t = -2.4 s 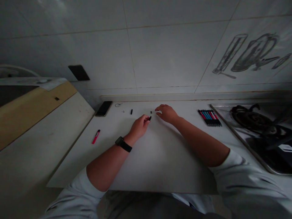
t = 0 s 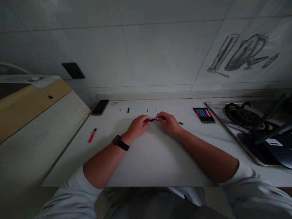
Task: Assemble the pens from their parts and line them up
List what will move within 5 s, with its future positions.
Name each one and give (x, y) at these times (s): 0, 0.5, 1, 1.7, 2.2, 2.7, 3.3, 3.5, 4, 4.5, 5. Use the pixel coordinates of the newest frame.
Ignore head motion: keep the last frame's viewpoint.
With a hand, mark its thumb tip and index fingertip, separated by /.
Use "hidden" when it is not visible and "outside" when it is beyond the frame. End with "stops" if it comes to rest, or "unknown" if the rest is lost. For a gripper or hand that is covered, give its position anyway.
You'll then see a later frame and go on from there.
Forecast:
white ink refill: (157, 109) (157, 109) (157, 109) (157, 109) (159, 111) (158, 113) (157, 116) stops
right hand: (157, 119)/(157, 119) (155, 122)/(155, 122) (167, 111)/(164, 109) (163, 115)/(158, 114) (163, 116)/(159, 116) (159, 120)/(158, 121) (159, 120)/(159, 120) (160, 117)/(158, 118) (159, 117)/(157, 117) (158, 119)/(156, 120) (158, 124)/(152, 122)

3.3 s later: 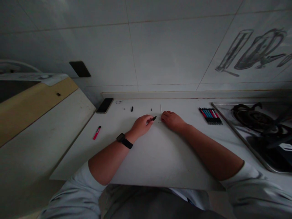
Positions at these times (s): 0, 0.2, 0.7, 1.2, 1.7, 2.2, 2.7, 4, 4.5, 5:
blue pen barrel: (184, 122) (184, 122) (184, 122) (184, 122) (184, 122) (184, 122) (175, 120) (166, 119) stops
right hand: (163, 119)/(162, 120) (165, 117)/(162, 117) (163, 117)/(161, 117) (162, 119)/(160, 119) (162, 123)/(155, 121) (172, 108)/(171, 108) (175, 121)/(174, 122) (164, 120)/(162, 120) stops

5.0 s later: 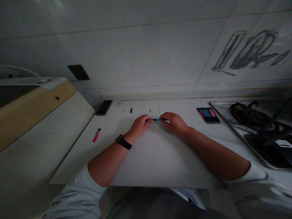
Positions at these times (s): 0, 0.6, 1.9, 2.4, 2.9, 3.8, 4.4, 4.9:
black pen grip section: (154, 120) (154, 119) (154, 121) (154, 120) (154, 121) (177, 117) stops
blue pen barrel: (162, 120) (162, 120) (161, 121) (161, 120) (162, 121) (178, 110) stops
right hand: (162, 121)/(160, 120) (162, 120)/(160, 120) (162, 121)/(159, 121) (162, 121)/(159, 120) (162, 122)/(160, 121) (178, 104)/(180, 104) stops

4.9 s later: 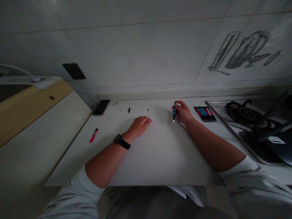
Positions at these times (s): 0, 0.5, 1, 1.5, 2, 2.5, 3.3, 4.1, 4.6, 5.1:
black pen grip section: (174, 117) (185, 111) (204, 103) hidden hidden hidden hidden (199, 119) stops
blue pen barrel: (175, 109) (186, 102) (206, 94) (199, 103) (196, 108) (195, 110) hidden (195, 112) stops
left hand: (150, 120)/(152, 123) (150, 120)/(152, 124) (150, 120)/(151, 124) (150, 121)/(151, 124) (150, 121)/(151, 124) (150, 121)/(151, 124) (151, 123)/(152, 124) (124, 111)/(122, 104) (122, 112)/(122, 110) (123, 111)/(124, 111)
right hand: (174, 104)/(175, 104) (186, 94)/(188, 93) (205, 87)/(207, 86) (195, 103)/(196, 103) (194, 107)/(194, 107) (193, 108)/(194, 106) (180, 99)/(178, 98) (161, 122)/(158, 123) (153, 126)/(151, 127) (137, 116)/(134, 112)

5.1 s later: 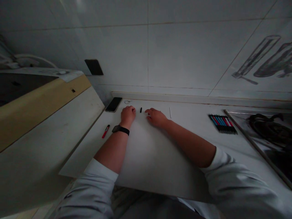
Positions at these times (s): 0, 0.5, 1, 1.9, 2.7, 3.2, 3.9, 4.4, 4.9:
black pen grip section: (141, 110) (141, 110) (145, 110) (166, 121) (166, 119) (166, 120) stops
silver pen tip: (134, 110) (135, 111) (137, 110) (160, 118) (162, 118) (162, 120) stops
left hand: (134, 110)/(135, 111) (135, 111)/(137, 110) (138, 110)/(139, 110) (160, 120)/(159, 118) (162, 120)/(160, 118) (161, 121)/(160, 120) stops
right hand: (149, 117)/(145, 113) (143, 112)/(140, 111) (146, 111)/(145, 110) (169, 122)/(166, 119) (169, 121)/(168, 119) (169, 121)/(168, 122) (169, 122)/(168, 122) (169, 123)/(167, 122) (168, 123)/(167, 124)

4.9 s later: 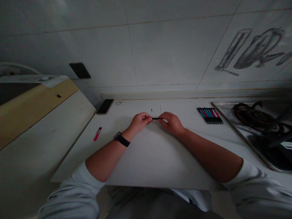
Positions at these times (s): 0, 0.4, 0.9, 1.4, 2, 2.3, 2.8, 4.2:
black pen grip section: (156, 119) (155, 120) (148, 112) (147, 111) (153, 116) (154, 117) (154, 119) (152, 116)
small pen spring: (152, 110) (152, 110) (152, 110) (152, 110) (159, 114) (157, 116) (157, 119) hidden
left hand: (152, 119)/(151, 119) (153, 122)/(153, 120) (146, 115)/(147, 114) (145, 114)/(146, 113) (151, 120)/(152, 118) (152, 120)/(152, 119) (153, 122)/(154, 120) (150, 119)/(151, 117)
right hand: (159, 120)/(158, 121) (158, 120)/(157, 120) (157, 112)/(153, 110) (153, 111)/(153, 112) (161, 114)/(161, 115) (159, 115)/(159, 116) (157, 118)/(157, 118) (163, 117)/(162, 117)

